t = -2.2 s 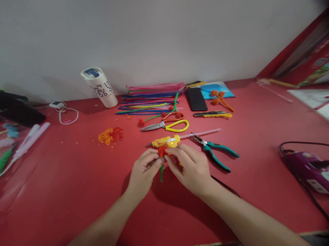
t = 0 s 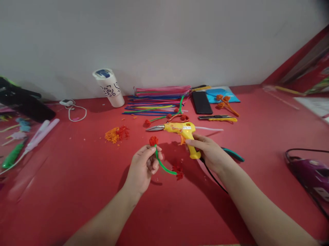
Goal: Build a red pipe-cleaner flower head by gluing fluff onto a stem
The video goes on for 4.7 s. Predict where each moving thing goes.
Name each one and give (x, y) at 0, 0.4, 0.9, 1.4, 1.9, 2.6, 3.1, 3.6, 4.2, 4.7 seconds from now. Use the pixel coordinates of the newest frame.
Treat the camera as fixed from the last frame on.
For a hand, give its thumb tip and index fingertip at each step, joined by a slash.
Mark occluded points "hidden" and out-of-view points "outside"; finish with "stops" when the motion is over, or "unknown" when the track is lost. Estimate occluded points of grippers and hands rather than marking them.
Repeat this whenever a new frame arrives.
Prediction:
red pipe-cleaner flower with green stem: (157, 153) (152, 151) (153, 150) (153, 150) (153, 150) (151, 149) (154, 153) (162, 157) (164, 160) (166, 164)
yellow hot glue gun: (183, 131) (187, 145) (184, 149) (184, 148) (182, 150) (177, 143) (174, 141) stops
left hand: (156, 148)/(159, 151) (153, 146)/(154, 149) (152, 145)/(154, 149) (153, 145)/(154, 148) (153, 145)/(153, 149) (151, 145)/(152, 147) (154, 146)/(156, 150) (164, 152)/(166, 156) (167, 155)/(170, 159) (170, 158)/(172, 163)
right hand: (184, 141)/(185, 141) (179, 153)/(176, 152) (175, 156)/(173, 159) (175, 155)/(174, 160) (174, 156)/(178, 164) (179, 151)/(183, 155) (178, 167)/(175, 168) (176, 156)/(171, 159) (172, 156)/(173, 157) (177, 153)/(175, 155)

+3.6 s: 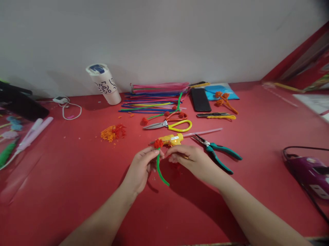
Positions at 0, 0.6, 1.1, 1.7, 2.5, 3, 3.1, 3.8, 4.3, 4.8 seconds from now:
red pipe-cleaner flower with green stem: (158, 156) (161, 160) (163, 164) (164, 165) (164, 164) (163, 162) (163, 162) (168, 158) (167, 171) (170, 167)
left hand: (161, 151)/(163, 155) (164, 154)/(167, 158) (167, 158)/(169, 162) (169, 159)/(169, 164) (168, 158)/(169, 163) (166, 156)/(168, 161) (167, 156)/(168, 162) (163, 159)/(170, 166) (163, 169)/(175, 163) (165, 166)/(178, 169)
right hand: (173, 156)/(168, 158) (169, 155)/(170, 157) (174, 152)/(172, 155) (174, 153)/(170, 156) (174, 152)/(170, 157) (172, 153)/(169, 154) (172, 153)/(169, 155) (180, 162)/(176, 165) (168, 166)/(164, 170) (180, 158)/(173, 158)

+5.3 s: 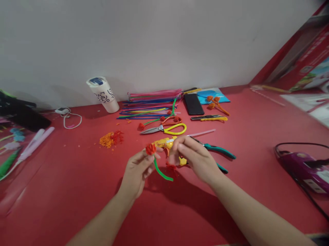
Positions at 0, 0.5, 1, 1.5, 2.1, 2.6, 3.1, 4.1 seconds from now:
red pipe-cleaner flower with green stem: (155, 159) (159, 163) (161, 163) (161, 163) (161, 160) (162, 159) (162, 159) (159, 163)
left hand: (155, 156)/(157, 159) (159, 157)/(161, 161) (161, 159)/(162, 164) (161, 160)/(162, 166) (163, 162)/(162, 169) (161, 166)/(161, 173) (162, 166)/(163, 170) (160, 159)/(160, 166)
right hand: (177, 145)/(174, 152) (168, 156)/(165, 153) (167, 156)/(164, 158) (167, 156)/(163, 158) (167, 156)/(163, 157) (168, 156)/(165, 160) (167, 157)/(164, 160) (168, 155)/(164, 154)

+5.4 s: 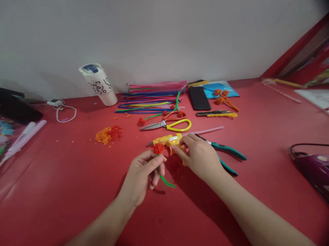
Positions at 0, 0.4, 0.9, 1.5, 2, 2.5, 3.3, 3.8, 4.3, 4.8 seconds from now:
red pipe-cleaner flower with green stem: (160, 157) (156, 161) (149, 153) (141, 157) (150, 151) (164, 159) (165, 162) stops
yellow hot glue gun: (171, 141) (172, 139) (195, 137) (199, 152) (202, 150) (203, 158) (188, 162) (203, 171) (198, 170) (192, 166)
left hand: (162, 156)/(164, 162) (158, 153)/(159, 161) (149, 148)/(152, 153) (144, 150)/(140, 157) (151, 151)/(150, 162) (161, 165)/(159, 175) (161, 168)/(163, 178) (165, 166)/(164, 169) (167, 168)/(164, 173) (171, 168)/(166, 174)
right hand: (175, 144)/(182, 148) (177, 142)/(185, 145) (179, 149)/(178, 149) (180, 156)/(178, 159) (181, 155)/(181, 162) (173, 159)/(176, 152) (171, 162)/(178, 162) (179, 164)/(183, 161) (174, 166)/(180, 164) (173, 164)/(180, 164)

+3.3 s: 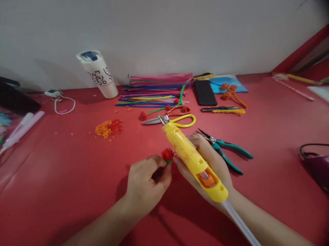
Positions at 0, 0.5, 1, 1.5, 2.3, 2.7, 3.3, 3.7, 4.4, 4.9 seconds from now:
red pipe-cleaner flower with green stem: (168, 158) (171, 157) (170, 157) (170, 159) (169, 155) (169, 157) (170, 165) (147, 152) stops
yellow hot glue gun: (193, 159) (211, 170) (206, 168) (199, 164) (213, 153) (204, 140) (205, 139) (200, 158) (199, 160) (199, 160)
left hand: (164, 165)/(166, 174) (168, 163)/(167, 165) (170, 165)/(167, 170) (175, 165)/(169, 170) (167, 161)/(167, 166) (170, 159)/(171, 171) (171, 160)/(172, 169) (148, 144)/(143, 152) stops
right hand: (175, 159)/(183, 160) (183, 161)/(189, 159) (178, 163)/(186, 162) (177, 161)/(186, 161) (181, 153)/(187, 150) (179, 147)/(186, 147) (182, 144)/(185, 145) (180, 161)/(188, 170) (179, 164)/(175, 172) (177, 162)/(173, 169)

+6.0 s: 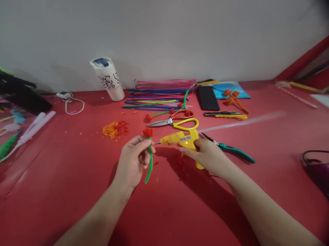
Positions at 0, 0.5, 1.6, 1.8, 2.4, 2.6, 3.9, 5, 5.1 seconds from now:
red pipe-cleaner flower with green stem: (150, 148) (157, 153) (171, 166) stops
left hand: (152, 142)/(151, 146) (159, 146)/(157, 152) (174, 159)/(170, 164) (175, 160)/(170, 165) (176, 163)/(173, 167) (176, 162)/(174, 167) (175, 162)/(172, 167) stops
right hand: (180, 147)/(192, 156) (183, 166)/(182, 170) (182, 158)/(185, 163) (186, 157)/(184, 161) (187, 154)/(186, 158) (187, 154)/(187, 159) (184, 156)/(183, 159) stops

